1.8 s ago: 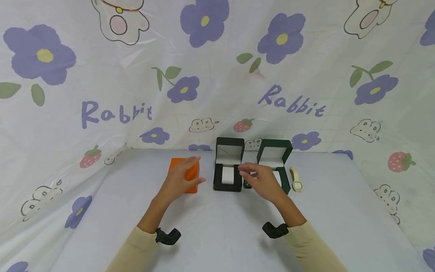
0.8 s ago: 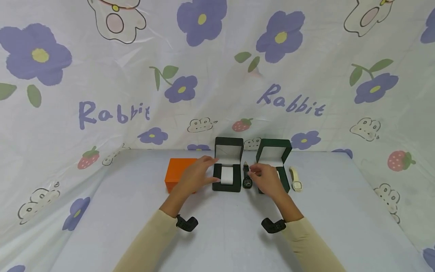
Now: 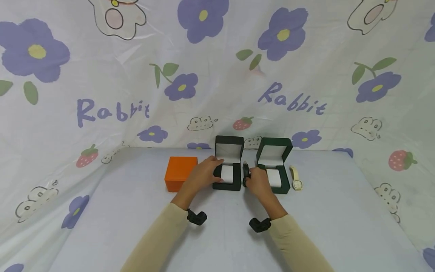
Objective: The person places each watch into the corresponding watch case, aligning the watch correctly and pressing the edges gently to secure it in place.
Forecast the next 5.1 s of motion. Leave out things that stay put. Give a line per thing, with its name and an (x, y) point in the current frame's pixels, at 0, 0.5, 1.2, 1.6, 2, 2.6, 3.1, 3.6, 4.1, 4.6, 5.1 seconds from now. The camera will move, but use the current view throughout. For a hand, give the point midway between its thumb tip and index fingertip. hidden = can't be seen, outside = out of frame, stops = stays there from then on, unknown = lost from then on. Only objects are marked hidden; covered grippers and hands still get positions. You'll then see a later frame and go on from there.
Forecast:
black wristwatch: (246, 181) (246, 179) (245, 178) (246, 177) (247, 176) (247, 177) (246, 174) (246, 171) (243, 171) (241, 169) (240, 167)
right hand: (248, 175) (248, 176) (249, 172) (248, 170) (250, 166) (250, 165) (250, 159) (250, 155) (247, 155) (247, 154) (245, 158)

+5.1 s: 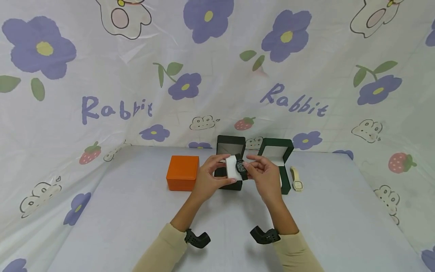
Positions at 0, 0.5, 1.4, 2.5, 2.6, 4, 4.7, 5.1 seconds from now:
right hand: (246, 158) (243, 165) (241, 168) stops

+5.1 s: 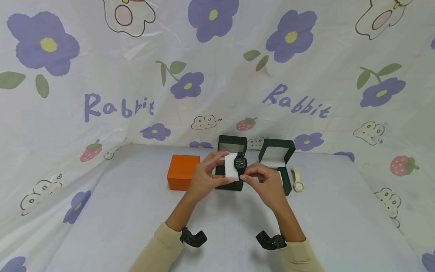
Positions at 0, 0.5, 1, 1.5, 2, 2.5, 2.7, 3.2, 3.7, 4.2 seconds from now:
white watch cushion: (232, 166) (236, 169) (238, 171) (238, 173) stops
left hand: (233, 163) (235, 165) (237, 168) (237, 169) (237, 170) (238, 168) (238, 169) stops

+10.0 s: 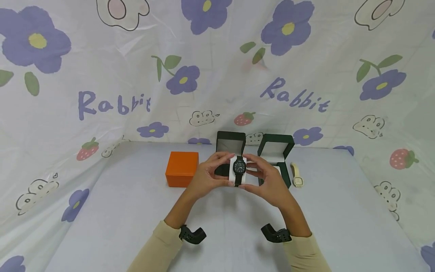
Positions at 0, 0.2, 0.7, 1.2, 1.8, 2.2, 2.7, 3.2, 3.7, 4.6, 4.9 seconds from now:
black wristwatch: (239, 167) (239, 167) (238, 165) (238, 162) (238, 159) (237, 159) (234, 159) (232, 162) (230, 162) stops
right hand: (243, 168) (243, 168) (243, 167) (242, 164) (242, 163) (241, 162) (238, 162) (236, 163) stops

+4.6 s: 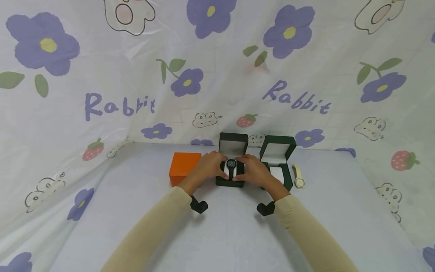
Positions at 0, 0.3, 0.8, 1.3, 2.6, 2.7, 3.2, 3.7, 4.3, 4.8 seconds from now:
right hand: (236, 166) (236, 166) (236, 167) (237, 166) (241, 134) (240, 135) (239, 139) (236, 143) (236, 149) (235, 154)

